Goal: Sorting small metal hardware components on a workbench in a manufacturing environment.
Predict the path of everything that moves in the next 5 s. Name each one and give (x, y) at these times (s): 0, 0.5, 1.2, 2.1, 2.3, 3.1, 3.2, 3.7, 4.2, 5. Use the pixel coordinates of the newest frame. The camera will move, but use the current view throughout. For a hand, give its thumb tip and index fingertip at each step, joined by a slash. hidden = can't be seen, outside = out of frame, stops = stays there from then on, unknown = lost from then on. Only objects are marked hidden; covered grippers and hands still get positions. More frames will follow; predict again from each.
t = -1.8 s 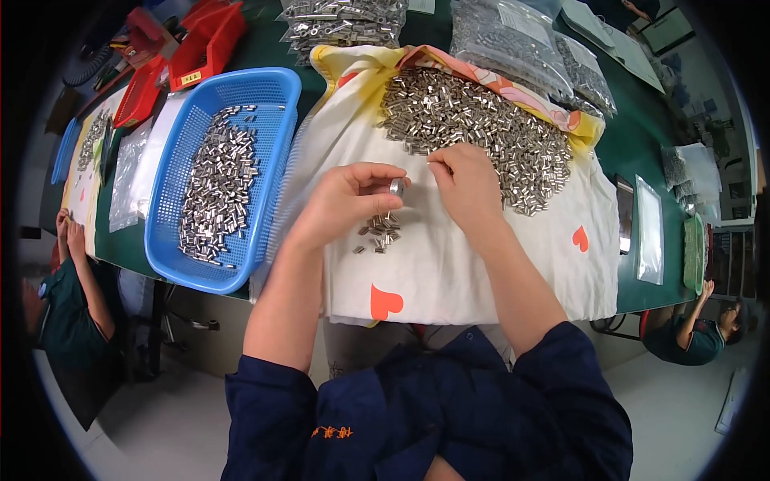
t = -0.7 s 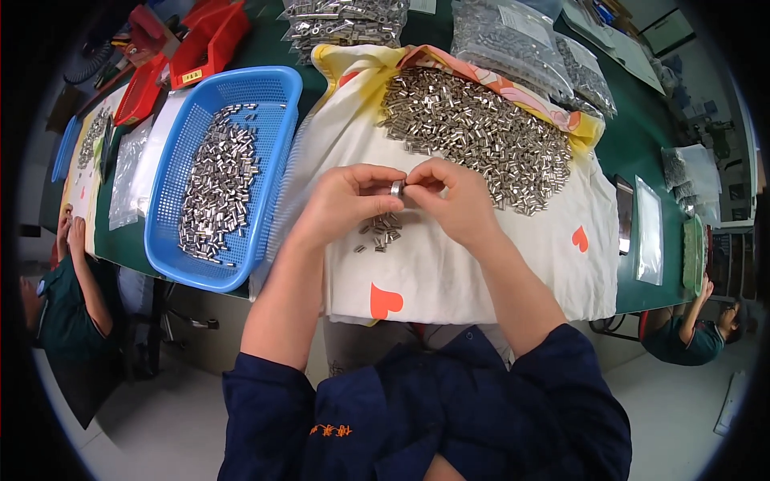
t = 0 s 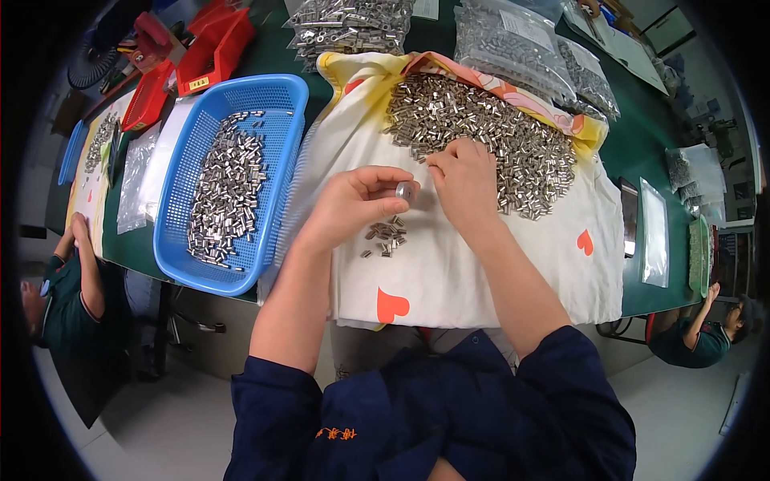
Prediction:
round steel ring gauge: (405, 191) (402, 193) (397, 186) (389, 189) (386, 188) (397, 196) (395, 199) hidden hidden (372, 173)
left hand: (404, 206)/(411, 178) (401, 206)/(407, 179) (396, 201)/(401, 174) (390, 202)/(394, 175) (386, 202)/(390, 175) (394, 209)/(402, 184) (401, 211)/(406, 187) (429, 215)/(436, 189) (430, 205)/(431, 178) (363, 176)/(372, 156)
right hand: (435, 169)/(433, 163) (426, 176)/(424, 174) (415, 194)/(416, 188) (410, 196)/(411, 195) (409, 195)/(408, 191) (433, 161)/(432, 157) (434, 162)/(432, 157) (446, 158)/(442, 148) (452, 157)/(450, 154) (425, 257)/(418, 251)

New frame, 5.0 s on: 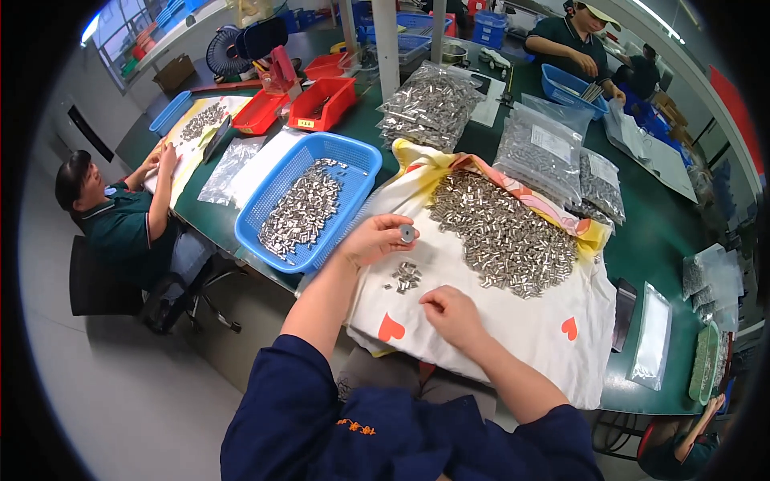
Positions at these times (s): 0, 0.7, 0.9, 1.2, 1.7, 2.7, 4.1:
round steel ring gauge: (408, 234) (406, 239) (408, 242) (411, 251) (426, 260) (441, 263) (418, 244)
left hand: (400, 234)/(411, 223) (407, 240)/(410, 230) (409, 242)/(410, 232) (412, 256)/(412, 244) (426, 271)/(426, 254) (436, 276)/(442, 257) (414, 252)/(422, 237)
right hand: (429, 306)/(425, 301) (410, 310)/(409, 308) (410, 312)/(409, 311) (413, 310)/(411, 308) (424, 310)/(420, 307) (446, 310)/(443, 306) (431, 274)/(431, 271)

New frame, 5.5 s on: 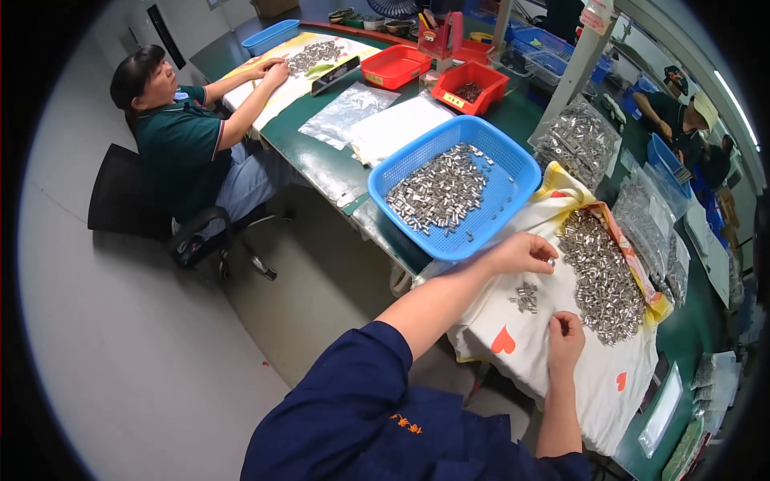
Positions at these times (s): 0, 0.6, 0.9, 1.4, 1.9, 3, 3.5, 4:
right hand: (553, 320)/(555, 317) (555, 316)/(557, 314) (558, 316)/(560, 313) (572, 270)/(573, 265) (557, 281)/(559, 276) (574, 275)/(574, 271) (565, 267)/(566, 265) (566, 273)/(567, 268)

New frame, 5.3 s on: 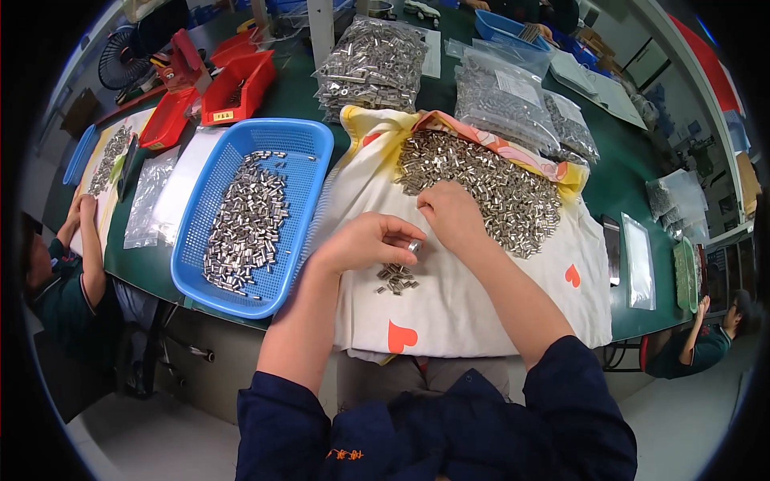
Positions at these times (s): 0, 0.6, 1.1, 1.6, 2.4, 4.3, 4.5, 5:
round steel ring gauge: (414, 247) (412, 225) (410, 226) (419, 248) (407, 216) (408, 216) (409, 221) (412, 232)
left hand: (413, 262)/(422, 240) (411, 238)/(416, 215) (412, 240)/(415, 219) (417, 264)/(425, 242) (408, 225)/(410, 203) (408, 234)/(412, 209) (408, 233)/(413, 209) (412, 244)/(415, 222)
right hand: (425, 207)/(424, 204) (430, 228)/(428, 220) (424, 236)/(427, 230) (425, 202)/(425, 197) (426, 234)/(425, 227) (427, 216)/(427, 211) (422, 227)/(422, 221) (426, 235)/(425, 230)

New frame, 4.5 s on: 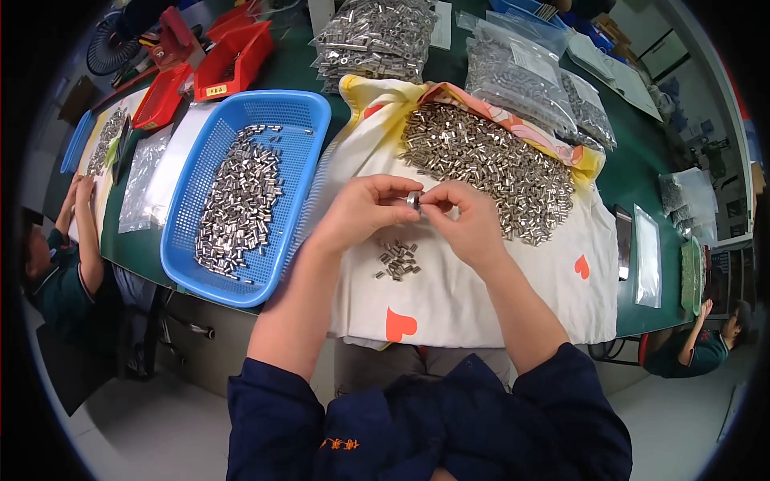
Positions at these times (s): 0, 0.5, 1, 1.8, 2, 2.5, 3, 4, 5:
round steel ring gauge: (414, 201) (416, 212) (425, 233) (416, 201) (412, 204) (421, 229) (415, 201) (413, 214) (411, 201)
left hand: (412, 213)/(418, 188) (416, 225)/(420, 202) (422, 251)/(429, 230) (415, 215)/(418, 193) (416, 220)/(419, 197) (415, 248)/(426, 222) (413, 214)/(417, 191) (416, 230)/(421, 207) (411, 216)/(416, 193)
right hand: (427, 208)/(428, 201) (431, 217)/(430, 211) (425, 175)/(425, 172) (425, 211)/(428, 203) (426, 214)/(428, 206) (434, 172)/(433, 168) (430, 208)/(428, 202) (426, 219)/(428, 211) (432, 206)/(427, 197)

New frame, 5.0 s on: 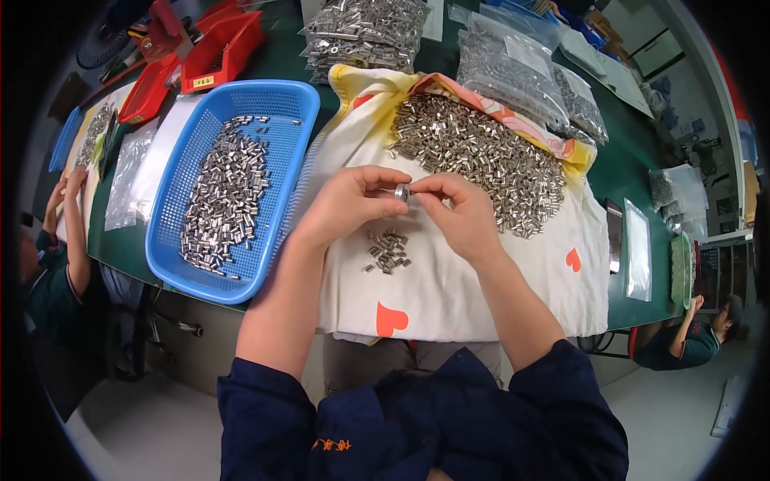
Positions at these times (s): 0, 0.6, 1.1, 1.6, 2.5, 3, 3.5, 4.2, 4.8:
round steel ring gauge: (402, 192) (402, 199) (410, 226) (404, 199) (401, 199) (406, 217) (417, 225) (414, 188) (413, 194)
left hand: (402, 207)/(407, 184) (402, 214)/(407, 191) (409, 246)/(415, 220) (405, 219)/(410, 194) (396, 214)/(401, 190) (404, 231)/(413, 207) (412, 245)/(421, 221) (415, 202)/(415, 177) (414, 211)/(416, 185)
right hand: (423, 197)/(418, 189) (417, 209)/(419, 202) (401, 155)/(405, 150) (426, 198)/(426, 192) (412, 209)/(415, 205) (440, 190)/(439, 183) (435, 171)/(437, 170) (425, 195)/(423, 188) (424, 203)/(424, 197)

